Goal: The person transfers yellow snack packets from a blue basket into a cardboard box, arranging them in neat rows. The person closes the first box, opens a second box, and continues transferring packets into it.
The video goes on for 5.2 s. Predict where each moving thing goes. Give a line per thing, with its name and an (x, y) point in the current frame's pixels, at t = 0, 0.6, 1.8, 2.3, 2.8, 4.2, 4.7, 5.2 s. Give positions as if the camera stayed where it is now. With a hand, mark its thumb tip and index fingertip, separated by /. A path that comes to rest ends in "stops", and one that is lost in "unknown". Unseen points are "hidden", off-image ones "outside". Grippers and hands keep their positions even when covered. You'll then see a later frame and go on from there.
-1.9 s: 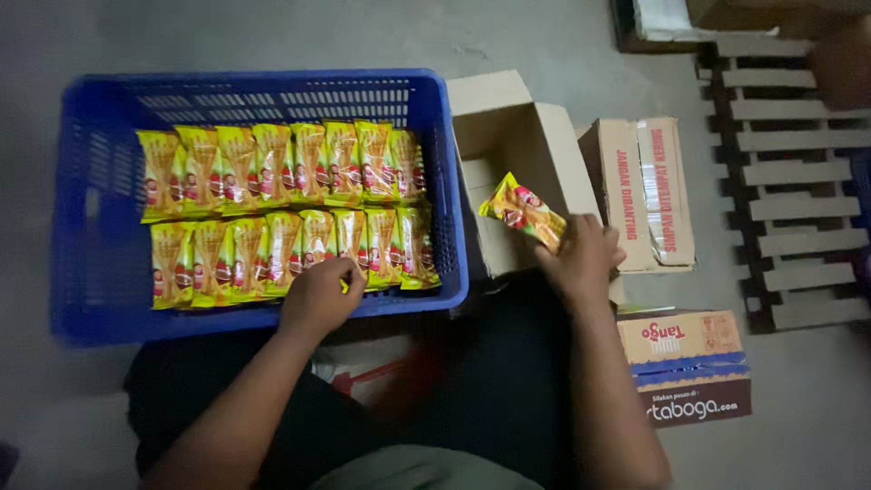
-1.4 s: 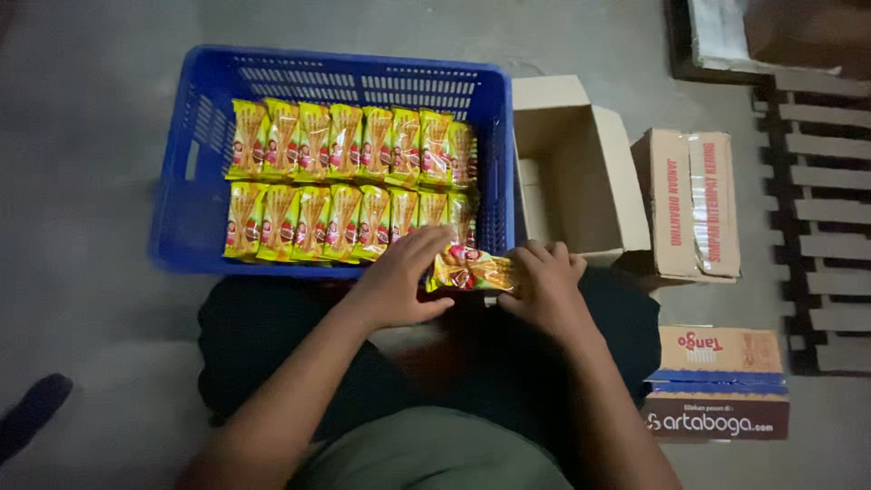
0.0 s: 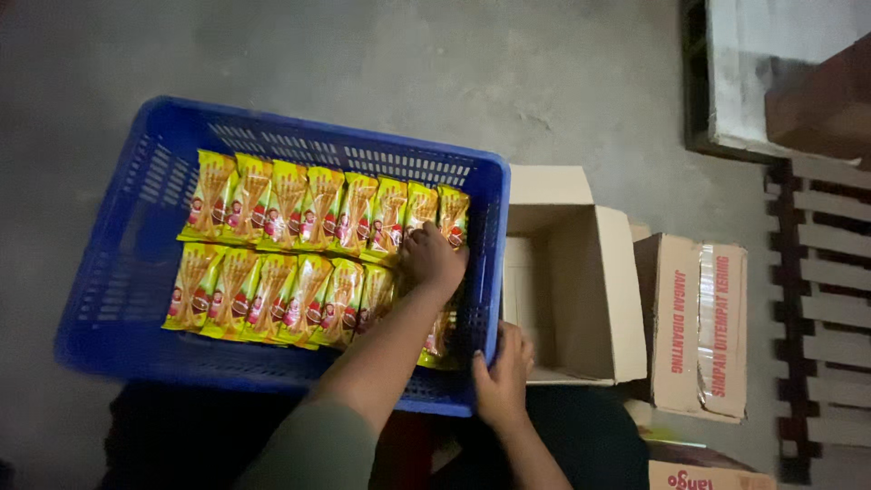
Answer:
yellow snack packet: (452, 218) (456, 221) (455, 226) (454, 226) (454, 225) (459, 234) stops
cardboard box with red lettering: (565, 286) (565, 286) (565, 286) (565, 286) (565, 286) (576, 308) (574, 294) (566, 295)
left hand: (465, 247)/(435, 233) (465, 253)/(463, 213) (462, 238)/(455, 200) (463, 241)/(455, 199) (457, 244)/(454, 206) (560, 470)/(552, 419) (569, 448)/(571, 397) (591, 268)/(593, 240)
right hand: (479, 355)/(493, 325) (484, 348)/(490, 324) (498, 330)/(497, 329) (496, 327)/(493, 333) (499, 327)/(495, 329) (657, 402)/(664, 384) (549, 383)/(555, 356) (536, 369)/(542, 352)

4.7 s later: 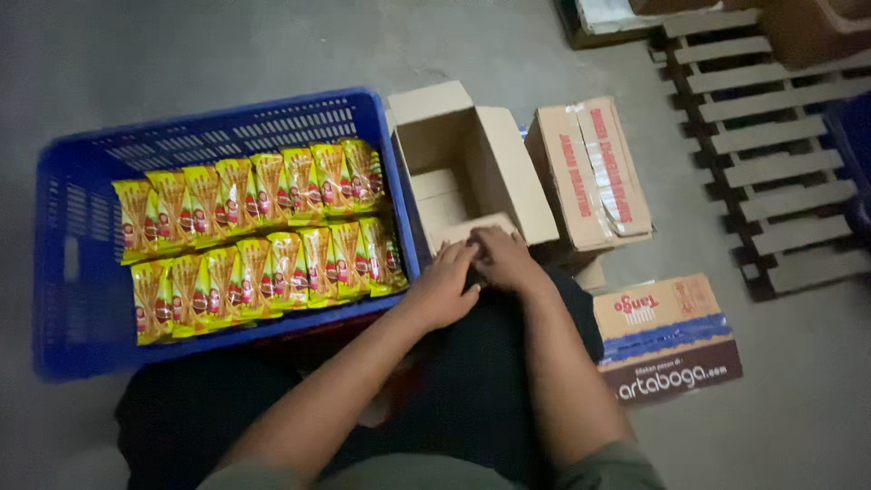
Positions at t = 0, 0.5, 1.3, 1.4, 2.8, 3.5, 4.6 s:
cardboard box with red lettering: (463, 177) (467, 188) (474, 185) (470, 185) (458, 192) (459, 180) (487, 173)
left hand: (482, 283)/(476, 248) (462, 147)/(458, 126) (439, 90)/(419, 69) (442, 98)/(438, 90) (475, 279)/(469, 247) (479, 267)/(463, 234) (465, 207)/(426, 200)
right hand: (470, 257)/(471, 236) (462, 254)/(468, 244) (466, 245)/(471, 243) (467, 246)/(474, 242) (541, 220)/(546, 209) (484, 228)/(518, 220) (508, 221)/(543, 215)

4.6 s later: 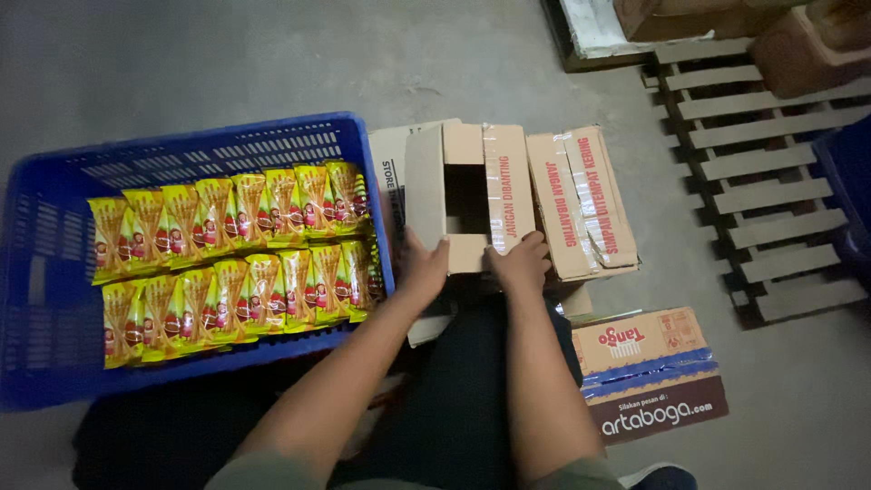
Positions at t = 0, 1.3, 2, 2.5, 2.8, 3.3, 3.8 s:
cardboard box with red lettering: (470, 197) (467, 201) (458, 202) (459, 197) (460, 198) (455, 194) (481, 169)
left hand: (444, 235)/(406, 225) (450, 269)/(449, 235) (453, 264)/(429, 227) (452, 270)/(419, 220) (458, 270)/(426, 221) (449, 258)/(415, 217) (439, 276)/(406, 207)
right hand: (490, 248)/(526, 243) (479, 245)/(507, 241) (473, 248)/(510, 219) (453, 257)/(501, 216) (459, 254)/(513, 217) (459, 249)/(500, 226) (475, 249)/(526, 207)

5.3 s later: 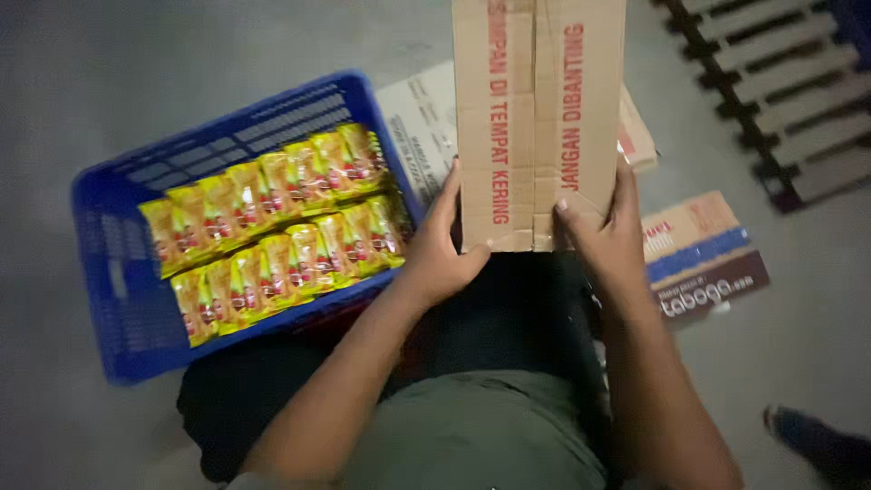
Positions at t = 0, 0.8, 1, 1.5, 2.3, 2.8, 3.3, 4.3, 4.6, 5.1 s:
cardboard box with red lettering: (538, 122) (745, 214) (689, 164) (601, 101) (571, 117) (690, 317) stops
taped cardboard box of white snack packets: (637, 133) (637, 133) (637, 133) (637, 133) (637, 133) (637, 133) (637, 133) (637, 133) (624, 6) (608, 13)
left hand: (488, 246)/(461, 161) (664, 268)/(710, 199) (623, 208)/(649, 149) (553, 148)/(576, 105) (557, 134)/(563, 124) (608, 194)/(616, 189) (518, 231)/(530, 228) (534, 140)/(542, 138) (563, 93)/(548, 86) (581, 109)/(560, 108)
right hand: (555, 207)/(605, 152) (761, 297)/(810, 278) (692, 218)/(733, 210) (615, 127)/(643, 119) (581, 147)/(582, 135) (622, 185)/(613, 173) (554, 260)/(548, 249) (625, 139)/(630, 124) (628, 78)/(650, 69) (619, 87)/(624, 94)

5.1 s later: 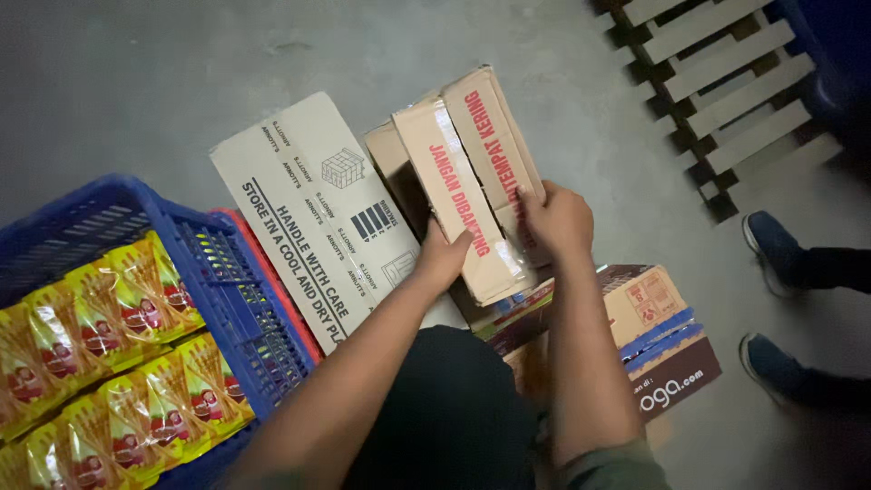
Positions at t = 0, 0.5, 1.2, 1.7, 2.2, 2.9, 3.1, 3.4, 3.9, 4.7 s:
taped cardboard box of white snack packets: (471, 186) (408, 167) (359, 222) (347, 227) (346, 235) (353, 233) (354, 232) (357, 232) (350, 233) (348, 230)
left hand: (475, 228)/(451, 210) (361, 260)/(336, 222) (325, 325)/(289, 288) (340, 337)/(326, 294) (339, 342)/(332, 307) (342, 346)/(330, 309) (361, 338)/(355, 296) (362, 330)/(344, 303) (313, 394)/(272, 341) (315, 369)/(304, 318)
right hand: (527, 191)/(537, 189) (463, 190)/(478, 209) (388, 235)/(408, 239) (350, 294)/(350, 233) (410, 263)/(387, 226) (415, 261)/(415, 235) (419, 256)/(417, 230) (421, 254)/(418, 227) (428, 249)/(428, 225) (427, 244)/(427, 221)

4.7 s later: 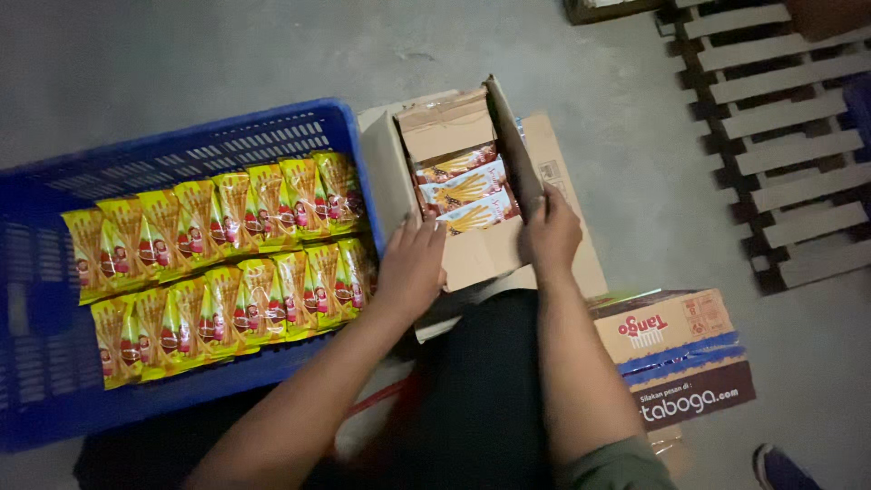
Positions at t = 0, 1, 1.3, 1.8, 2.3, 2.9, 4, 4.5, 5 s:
taped cardboard box of white snack packets: (460, 191) (457, 203) (458, 205) (453, 197) (462, 225) (460, 227) (455, 218) stops
left hand: (437, 269)/(441, 227) (454, 300)/(463, 270) (464, 325)/(466, 318) (444, 309)/(446, 289) (449, 333)/(447, 323) (442, 299)/(447, 291) (442, 296)/(445, 292) (435, 292)/(440, 292) (388, 328)/(390, 322)
right hand: (543, 199)/(545, 185) (528, 245)/(532, 257) (513, 306)/(508, 275) (512, 283)/(495, 279) (510, 295)/(501, 287) (479, 195)/(468, 180) (473, 137)/(473, 113) (534, 239)/(548, 221) (492, 274)/(490, 265)

